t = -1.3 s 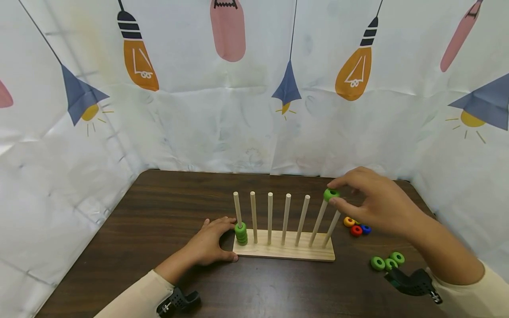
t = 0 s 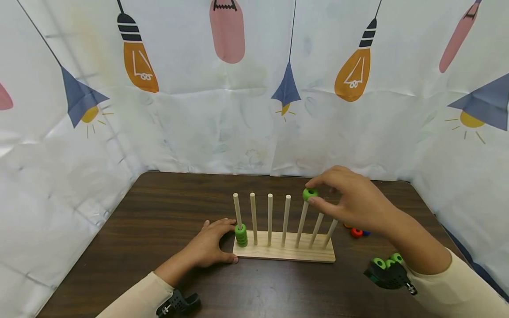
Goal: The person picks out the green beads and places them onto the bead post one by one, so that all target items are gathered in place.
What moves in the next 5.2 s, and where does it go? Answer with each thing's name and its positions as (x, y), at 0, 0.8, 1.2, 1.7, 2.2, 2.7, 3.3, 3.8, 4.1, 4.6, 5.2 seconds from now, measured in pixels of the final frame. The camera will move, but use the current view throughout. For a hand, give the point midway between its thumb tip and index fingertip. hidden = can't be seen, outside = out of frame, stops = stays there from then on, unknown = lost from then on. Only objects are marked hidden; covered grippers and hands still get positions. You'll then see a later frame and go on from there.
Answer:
green wooden ring bead: (310, 194) (297, 192) (290, 192) (283, 192) (277, 190) (267, 190) (257, 190) (247, 189) (241, 189) (235, 191) (240, 224)
right hand: (302, 200) (288, 197) (282, 196) (274, 196) (267, 195) (257, 195) (246, 194) (236, 193) (230, 193) (224, 195) (254, 191)

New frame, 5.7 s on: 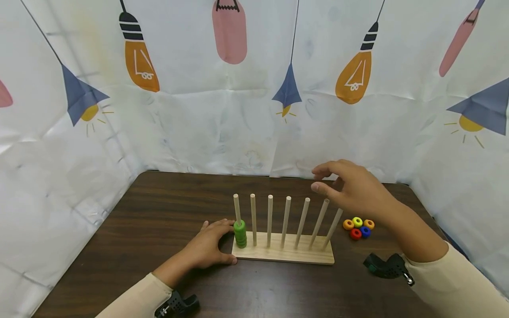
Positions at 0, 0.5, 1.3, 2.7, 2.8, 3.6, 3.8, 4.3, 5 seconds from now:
green wooden ring bead: hidden (378, 266) (378, 266) (366, 239) (364, 234) (362, 216) (361, 211) (359, 202) (353, 197)
right hand: (306, 184) (355, 193) (368, 250) (358, 244) (357, 239) (353, 221) (352, 216) (349, 208) (344, 202)

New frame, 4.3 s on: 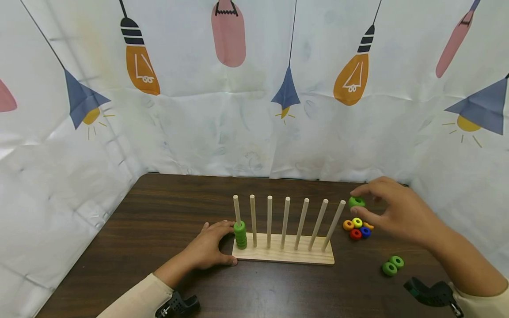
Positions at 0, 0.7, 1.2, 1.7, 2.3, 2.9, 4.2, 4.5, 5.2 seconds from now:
green wooden ring bead: (357, 202) (351, 197) (341, 197) (331, 196) (321, 196) (311, 196) (291, 195) (286, 195) (275, 194)
right hand: (348, 208) (342, 202) (333, 203) (322, 203) (312, 201) (302, 202) (280, 200) (276, 200) (264, 199)

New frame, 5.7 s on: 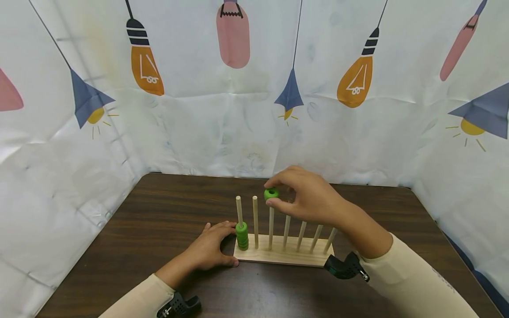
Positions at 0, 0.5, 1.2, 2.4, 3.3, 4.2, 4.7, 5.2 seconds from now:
green wooden ring bead: (271, 194) (263, 193) (250, 194) (240, 223) stops
right hand: (260, 199) (252, 198) (238, 198) (233, 197) (317, 190) (371, 221) (389, 247) (397, 268)

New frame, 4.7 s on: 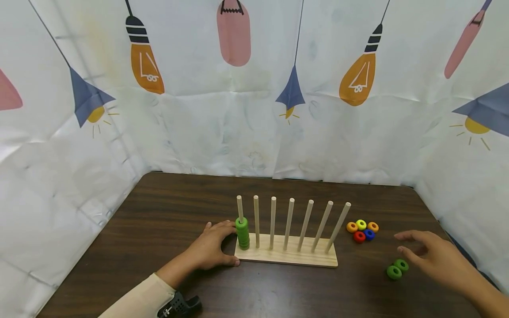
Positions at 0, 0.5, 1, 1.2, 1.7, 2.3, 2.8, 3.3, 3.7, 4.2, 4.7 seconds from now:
green wooden ring bead: (402, 265) (402, 265) (402, 265) (401, 264) (399, 252) (384, 241) (379, 233) (373, 224) (369, 218) (365, 209) (360, 202)
right hand: (391, 247) (399, 268) (398, 272) (397, 271) (393, 257) (379, 249) (374, 240) (370, 232) (364, 226) (361, 217) (355, 210)

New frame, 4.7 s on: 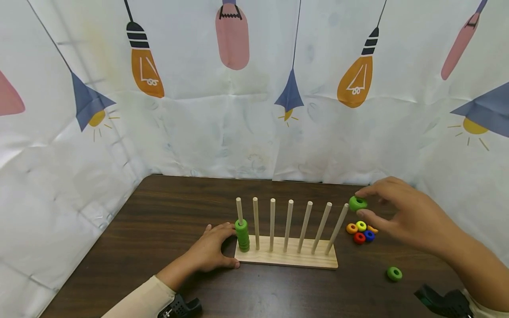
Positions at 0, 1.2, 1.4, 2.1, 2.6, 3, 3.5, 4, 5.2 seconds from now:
green wooden ring bead: (358, 203) (337, 201) (334, 200) (321, 201) (313, 200) (307, 199) (299, 199) (291, 198) (272, 197)
right hand: (354, 211) (332, 208) (330, 208) (317, 207) (308, 206) (301, 206) (292, 205) (286, 204) (265, 202)

